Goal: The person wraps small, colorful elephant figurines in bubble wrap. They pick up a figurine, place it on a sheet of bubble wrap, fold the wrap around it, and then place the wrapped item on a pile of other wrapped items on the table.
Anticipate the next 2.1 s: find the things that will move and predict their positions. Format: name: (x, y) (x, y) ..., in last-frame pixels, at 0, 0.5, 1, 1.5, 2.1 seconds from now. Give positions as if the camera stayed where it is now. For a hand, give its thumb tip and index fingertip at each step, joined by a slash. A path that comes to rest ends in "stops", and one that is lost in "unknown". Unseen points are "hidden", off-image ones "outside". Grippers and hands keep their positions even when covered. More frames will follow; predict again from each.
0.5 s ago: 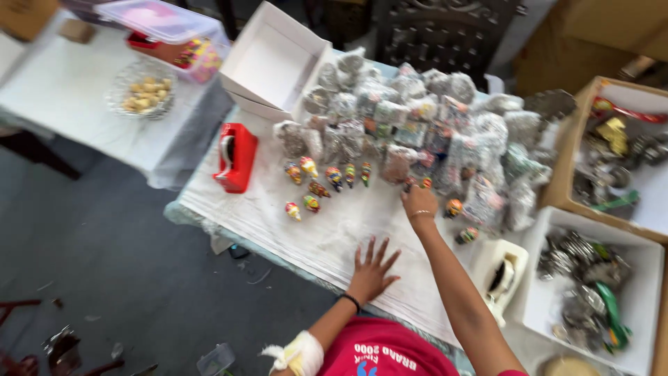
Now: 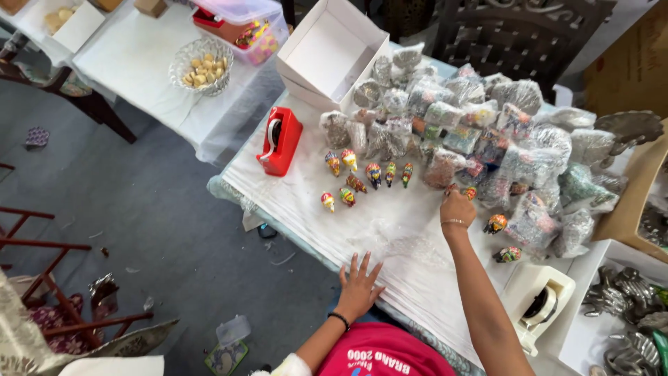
dark elephant figurine with green and orange back: (470, 193) (470, 193) (490, 209) (433, 248) (423, 249)
left hand: (384, 287)/(381, 262) (377, 263)/(382, 241) (376, 248)/(378, 221) (398, 240)/(407, 235) (401, 244)/(410, 232)
right hand: (448, 193)/(453, 195) (456, 209)/(472, 197) (493, 219)/(490, 222) (441, 262)/(435, 265) (431, 261)/(430, 263)

